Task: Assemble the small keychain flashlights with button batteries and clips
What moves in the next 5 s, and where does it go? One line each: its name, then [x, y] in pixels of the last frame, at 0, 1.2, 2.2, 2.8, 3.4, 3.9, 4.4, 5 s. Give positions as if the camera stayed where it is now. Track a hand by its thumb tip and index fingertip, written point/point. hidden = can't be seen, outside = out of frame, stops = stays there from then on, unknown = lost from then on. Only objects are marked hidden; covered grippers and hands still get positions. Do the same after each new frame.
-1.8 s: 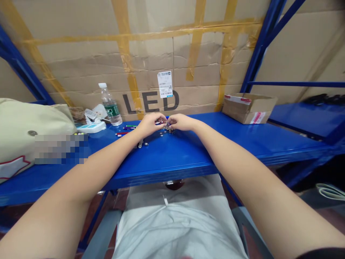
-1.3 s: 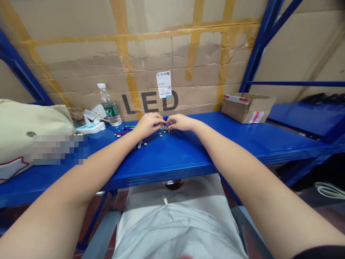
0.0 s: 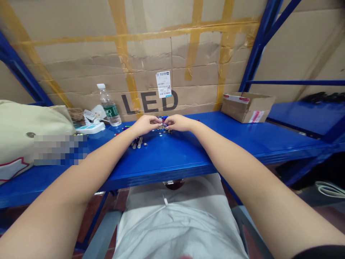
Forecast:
blue keychain flashlight: [165, 125] [165, 123] [167, 121] [170, 121] [165, 119] stops
left hand: [161, 125]/[162, 124] [160, 122]/[160, 123] [163, 121]/[161, 122] [163, 119]/[162, 119] [163, 118]/[161, 119] [162, 115]/[161, 118] stops
right hand: [168, 128]/[165, 127] [162, 125]/[165, 129] [162, 119]/[165, 126] [163, 115]/[169, 124] [162, 117]/[168, 121] [159, 117]/[166, 120] [163, 119]/[168, 124] [165, 118]/[167, 123]

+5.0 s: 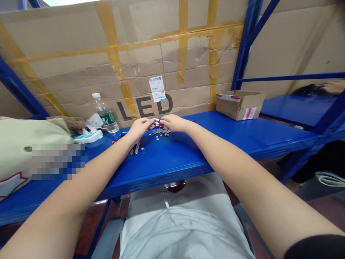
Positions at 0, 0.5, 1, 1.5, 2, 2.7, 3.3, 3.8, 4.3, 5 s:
blue keychain flashlight: [158, 122] [174, 104] [177, 102] [173, 112] [166, 116] [164, 116] [161, 123] [163, 120] hidden hidden
left hand: [155, 119]/[153, 124] [177, 127]/[179, 126] [181, 131]/[181, 132] [163, 128]/[162, 128] [163, 126]/[163, 121] [161, 127]/[158, 125] [158, 123]/[154, 124] [156, 122]/[155, 128] [155, 114]/[154, 116] [142, 137]/[134, 140]
right hand: [161, 121]/[163, 127] [173, 106]/[171, 109] [176, 103]/[175, 107] [170, 113]/[174, 118] [162, 119]/[167, 122] [162, 119]/[167, 121] [159, 124]/[166, 128] [164, 125]/[168, 126] [166, 120]/[167, 119] [161, 131]/[159, 130]

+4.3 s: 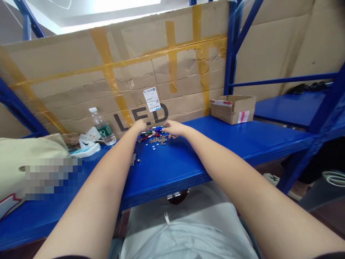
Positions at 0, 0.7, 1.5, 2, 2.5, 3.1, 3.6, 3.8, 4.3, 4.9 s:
white keychain flashlight: hidden hidden [157, 133] [169, 136] [164, 131] [160, 129] [161, 125] [161, 124] [162, 133] [164, 134]
left hand: [151, 124]/[150, 126] [138, 149]/[131, 151] [154, 136]/[151, 133] [161, 145]/[164, 145] [158, 133]/[158, 129] [155, 130]/[155, 126] [154, 139]/[155, 138] [154, 147]/[154, 146] [154, 147]/[154, 148] [155, 144]/[154, 145]
right hand: [162, 130]/[163, 128] [156, 141]/[154, 140] [158, 135]/[159, 139] [172, 140]/[174, 140] [165, 135]/[167, 136] [160, 131]/[163, 136] [162, 127]/[161, 130] [161, 128]/[160, 129] [162, 138]/[163, 139] [164, 136]/[168, 140]

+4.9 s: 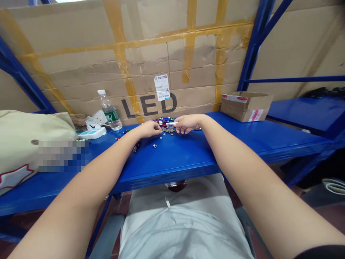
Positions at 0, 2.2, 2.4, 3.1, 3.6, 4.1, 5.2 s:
right hand: [172, 126]/[175, 130] [174, 127]/[175, 129] [176, 125]/[177, 129] [173, 126]/[175, 128] [175, 126]/[175, 128] [174, 126]/[175, 129] [171, 121]/[172, 124]

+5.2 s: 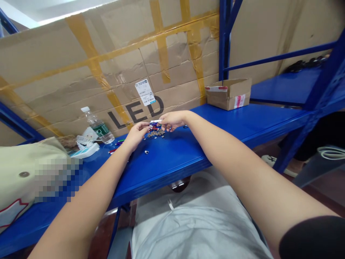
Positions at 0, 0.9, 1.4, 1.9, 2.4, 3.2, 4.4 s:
white keychain flashlight: [156, 122] [160, 124] [159, 127] [158, 129] [158, 129] [159, 130] hidden
left hand: [152, 129]/[152, 126] [152, 135]/[152, 131] [153, 134]/[150, 133] [153, 131]/[151, 128] [153, 130]/[152, 128] [158, 132]/[156, 128] [162, 119]/[166, 119]
right hand: [158, 125]/[160, 127] [162, 128]/[164, 130] [161, 131]/[163, 132] [160, 131]/[162, 133] [159, 132]/[161, 134] [163, 135]/[159, 136] [163, 131]/[162, 132]

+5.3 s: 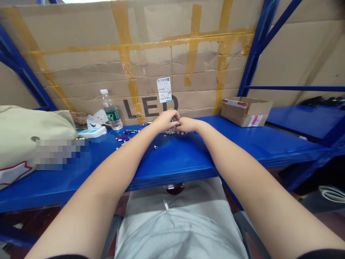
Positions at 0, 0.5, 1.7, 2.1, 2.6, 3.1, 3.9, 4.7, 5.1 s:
white keychain flashlight: hidden hidden [173, 125] [172, 128] [168, 127] [168, 129] [168, 125] [164, 130] [166, 126]
silver flashlight end cap: [155, 147] [155, 147] [156, 146] [162, 135] [164, 126] [163, 129] hidden hidden hidden
left hand: [178, 124]/[178, 121] [177, 123]/[179, 120] [155, 146]/[158, 145] [162, 137]/[162, 135] [164, 126]/[163, 126] [164, 131]/[163, 131] [163, 128]/[162, 129] [160, 131]/[161, 132] [162, 128]/[162, 128]
right hand: [176, 131]/[176, 132] [175, 130]/[175, 132] [175, 131]/[175, 132] [175, 133]/[175, 134] [172, 134]/[172, 135] [170, 132]/[170, 134] [166, 120]/[175, 127] [166, 132]/[170, 136] [166, 126]/[171, 130]

